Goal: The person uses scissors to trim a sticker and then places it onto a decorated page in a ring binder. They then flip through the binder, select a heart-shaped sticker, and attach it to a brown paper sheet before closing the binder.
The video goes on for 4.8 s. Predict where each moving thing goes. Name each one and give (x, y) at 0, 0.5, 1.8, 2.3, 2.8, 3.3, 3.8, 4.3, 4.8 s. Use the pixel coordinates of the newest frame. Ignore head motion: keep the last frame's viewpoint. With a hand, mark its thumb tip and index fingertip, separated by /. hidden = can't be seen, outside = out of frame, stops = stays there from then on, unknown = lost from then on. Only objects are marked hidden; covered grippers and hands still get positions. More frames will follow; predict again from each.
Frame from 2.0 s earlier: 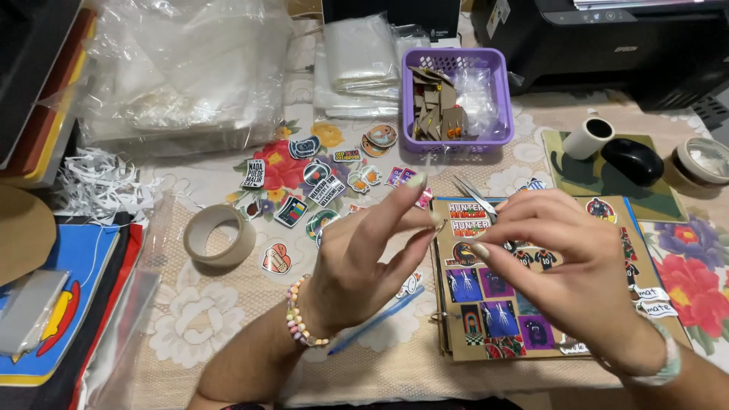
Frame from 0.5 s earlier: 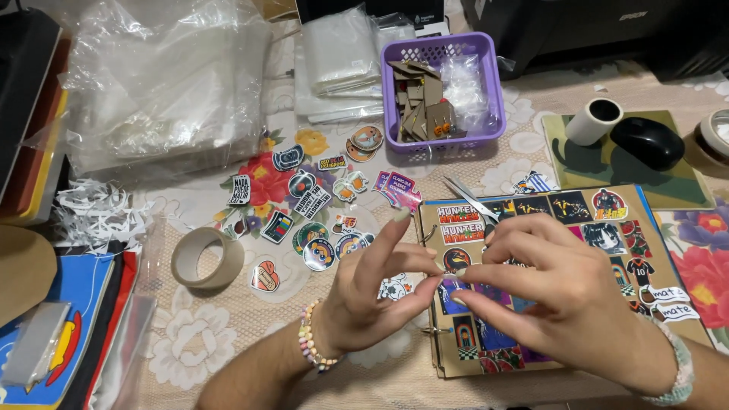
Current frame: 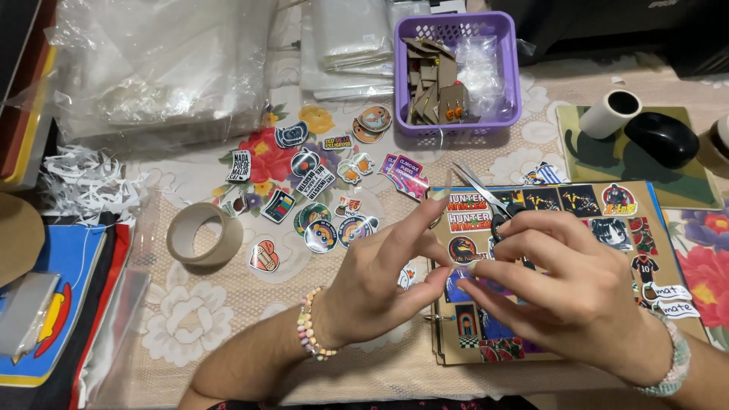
black-handled scissors: (497, 205) (497, 205) (497, 205) (497, 205) (492, 198) (491, 195) (449, 270) (446, 268) (457, 266)
small piece of clear tape: (461, 269) (457, 283) (459, 271) (410, 235) (387, 212) (376, 209) (403, 217) (401, 209) (412, 207)
left hand: (450, 266)/(436, 202) (448, 285)/(448, 194) (447, 284)/(417, 226) (399, 237)/(343, 157) (374, 220)/(325, 123) (361, 218)/(315, 122) (395, 221)/(345, 134) (392, 215)/(341, 128) (391, 212)/(364, 139)
right hand: (461, 280)/(479, 267) (481, 301)/(478, 282) (464, 281)/(471, 274) (447, 238)/(434, 203) (517, 226)/(510, 206) (503, 231)/(492, 202) (425, 317)/(441, 275) (421, 310)/(440, 278) (430, 308)/(450, 291)

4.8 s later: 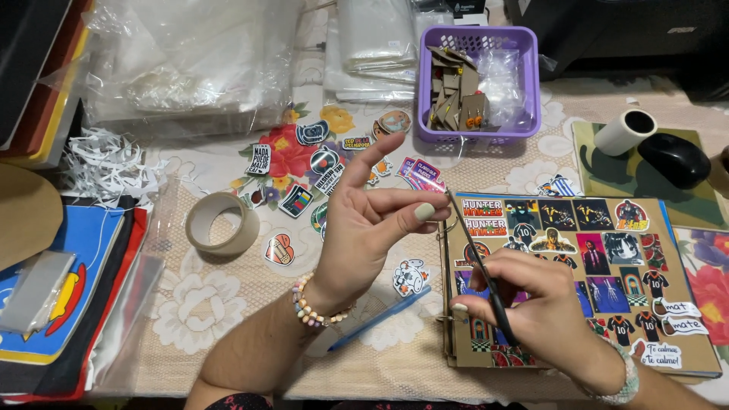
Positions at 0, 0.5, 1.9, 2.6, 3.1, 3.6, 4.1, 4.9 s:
black-handled scissors: (482, 268) (481, 278) (516, 325) (532, 202) (491, 229) (548, 197) (531, 218) (543, 218)
small piece of clear tape: (447, 206) (441, 210) (451, 244) (459, 230) (475, 235) (489, 239) (473, 263) (474, 263)
left hand: (429, 209)/(401, 138) (434, 215)/(403, 144) (441, 247)/(432, 145) (448, 230)/(447, 229) (440, 222)/(429, 205) (435, 240)/(446, 267) (446, 260)/(455, 271) (442, 246)/(459, 268)
right hand: (453, 307)/(473, 292) (456, 319)/(474, 300) (577, 368)/(531, 368) (499, 236)/(490, 209) (483, 220)/(478, 213) (499, 240)/(532, 217) (485, 258)/(511, 236) (492, 247)/(510, 240)

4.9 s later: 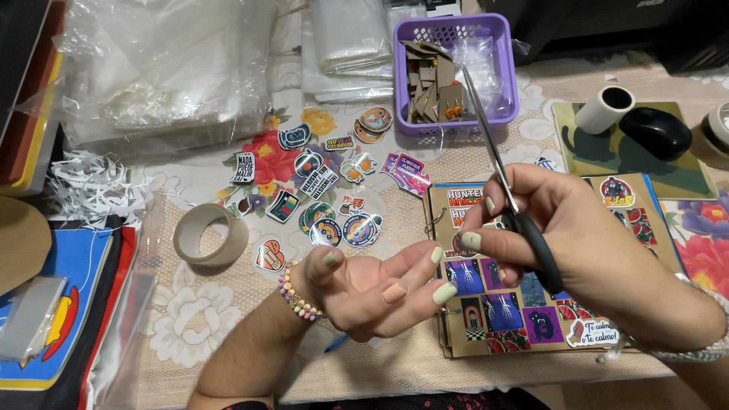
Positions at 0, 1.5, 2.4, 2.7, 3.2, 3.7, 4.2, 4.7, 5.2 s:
black-handled scissors: (509, 199) (489, 234) (511, 290) (504, 233) (523, 217) (476, 276) (476, 278) (476, 275) (497, 303)
small piece of clear tape: (451, 251) (447, 245) (463, 251) (455, 247) (446, 231) (435, 227) (441, 230) (444, 229) hidden
left hand: (418, 237)/(435, 257) (438, 244)/(440, 241) (432, 261)/(440, 218) (445, 245)/(452, 241) (438, 230)/(443, 229) (425, 231)/(429, 222) (430, 233)/(437, 226) (433, 234)/(440, 227) (414, 224)/(437, 177)
right hand: (466, 233)/(484, 225) (470, 260)/(473, 230) (480, 274)/(492, 267) (463, 259)/(478, 244) (471, 251)/(502, 242) (452, 328)/(477, 300) (445, 323)/(468, 302) (446, 318)/(465, 283) (515, 375)/(489, 346)

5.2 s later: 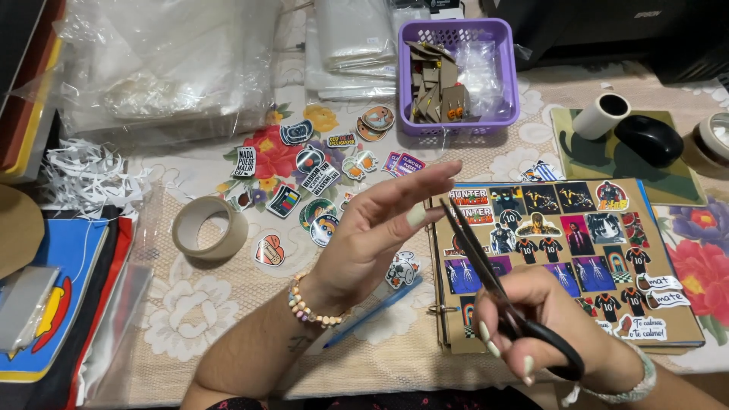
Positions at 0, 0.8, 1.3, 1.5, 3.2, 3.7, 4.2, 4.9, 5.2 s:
black-handled scissors: (501, 298) (490, 325) (514, 216) (528, 180) (495, 152) stops
white "mate" sticker: hidden hidden hidden hidden (341, 190) (452, 319) (476, 337) (449, 287) (457, 272)
left hand: (422, 219)/(445, 174) (430, 277)/(419, 135) (337, 180)/(241, 78) (280, 179)/(141, 75) unknown
right hand: (520, 368)/(491, 343) (560, 380)/(499, 377) (526, 261)/(503, 210) (544, 196)/(519, 177) (342, 184)/(342, 182) (483, 307)/(466, 309) (524, 345)/(495, 342) (477, 296)/(478, 280) (464, 288)/(483, 261)

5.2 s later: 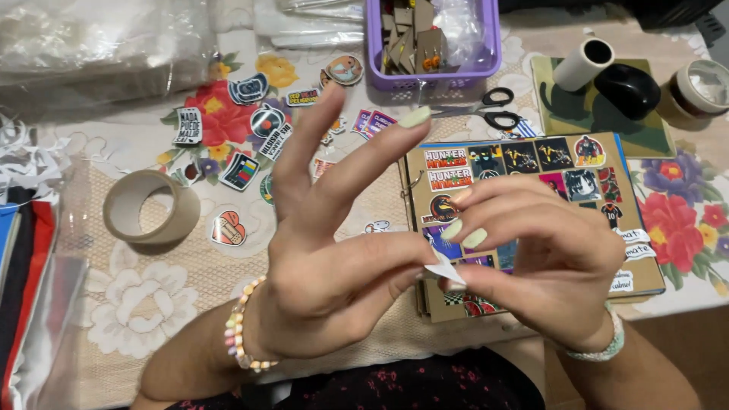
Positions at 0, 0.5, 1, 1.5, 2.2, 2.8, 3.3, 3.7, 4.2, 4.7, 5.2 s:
white "mate" sticker: (445, 270) (716, 300) (652, 280) (676, 238) (484, 217) (480, 185) (476, 183) (727, 174) outside (661, 258) (644, 264)
left hand: (425, 258)/(441, 255) outside (594, 263)/(602, 262) (430, 178)/(436, 156) (390, 217)/(397, 206) (411, 241)/(413, 227) (404, 238)/(404, 224) (409, 237)/(407, 231) (397, 228)/(400, 219) (398, 225)/(400, 220) (474, 280)/(470, 282)
right hand: (451, 283)/(474, 251) outside/(719, 309) (675, 284)/(683, 278) (700, 237)/(707, 234) (502, 206)/(501, 196) (499, 179)/(496, 168) (492, 175)/(488, 160) outside outside (672, 267)/(693, 268) (682, 282)/(665, 270)

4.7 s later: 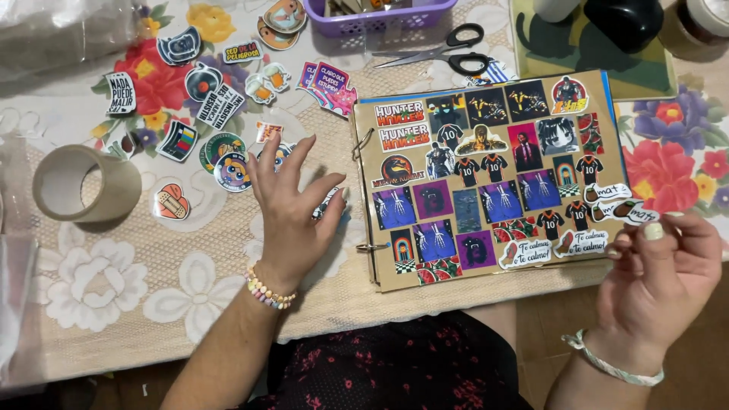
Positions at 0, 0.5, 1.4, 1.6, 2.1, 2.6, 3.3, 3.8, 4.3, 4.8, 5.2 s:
white "mate" sticker: (637, 213) (617, 220) (640, 240) (682, 262) outside (722, 317) (442, 226) (416, 203) (414, 202) (384, 190) (294, 188)
brown binder page covered in stickers: (490, 179) (490, 179) (498, 176) (497, 176) (469, 61) (498, 184) (488, 180) stops
black number 10 jersey sticker: (494, 166) (494, 166) (494, 166) (494, 166) (494, 166) (494, 166) (494, 166) (496, 168) (496, 169) (521, 119) (494, 12)
left hand: (341, 190)/(343, 184) (427, 245)/(420, 247) (499, 281)/(496, 263) (502, 263)/(498, 253) (388, 202)/(391, 210) (480, 281)/(460, 247) (418, 225)/(427, 224) (396, 195)/(401, 199) (394, 194)/(399, 198) (361, 187)/(369, 188) (283, 186)/(288, 184)
right hand: (647, 223)/(672, 222) (655, 239)/(641, 226) (684, 261)/(672, 249) (728, 293)/(714, 275) outside outside (505, 214)/(511, 198) (498, 184)/(503, 154) (506, 163)/(516, 163) (523, 116)/(524, 116) (508, 4)/outside

